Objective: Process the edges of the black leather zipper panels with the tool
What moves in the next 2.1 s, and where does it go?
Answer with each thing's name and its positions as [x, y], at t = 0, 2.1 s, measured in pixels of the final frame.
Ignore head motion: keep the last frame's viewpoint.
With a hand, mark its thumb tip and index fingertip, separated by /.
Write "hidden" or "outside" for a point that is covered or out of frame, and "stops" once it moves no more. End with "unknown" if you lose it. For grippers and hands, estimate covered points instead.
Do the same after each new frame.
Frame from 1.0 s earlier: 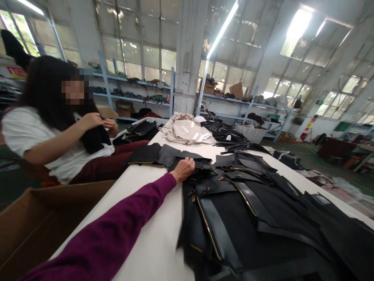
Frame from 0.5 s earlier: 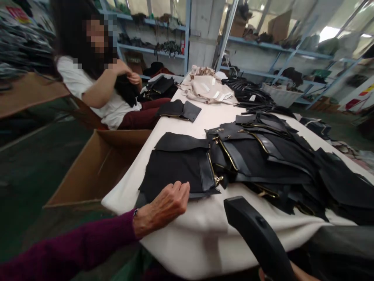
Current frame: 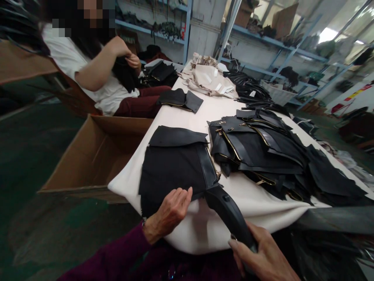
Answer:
stack of small black zipper panels: [176, 165] [178, 179]
left hand: [183, 200]/[193, 190] [196, 145]/[192, 150]

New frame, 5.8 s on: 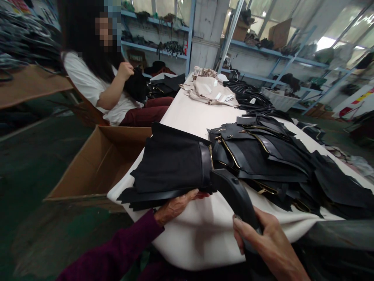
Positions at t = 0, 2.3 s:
stack of small black zipper panels: [169, 168] [172, 205]
left hand: [194, 193]/[207, 194] [202, 167]/[202, 173]

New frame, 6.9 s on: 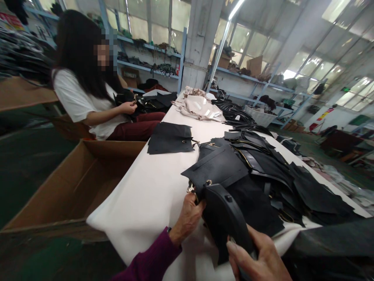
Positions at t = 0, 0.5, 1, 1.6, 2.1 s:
black handheld heat tool: [227, 217] [228, 219] [222, 215] [228, 191] [256, 204]
large black leather zipper panels: [219, 180] [220, 180] [222, 181] [211, 199] [219, 197]
left hand: [210, 196]/[214, 192] [213, 199]/[217, 196] [210, 207]/[218, 201] [209, 204]/[214, 204] [207, 203]/[208, 201]
right hand: [230, 234]/[237, 250] [231, 238]/[236, 251] [222, 239]/[225, 249] [226, 196]/[229, 207] [253, 204]/[257, 216]

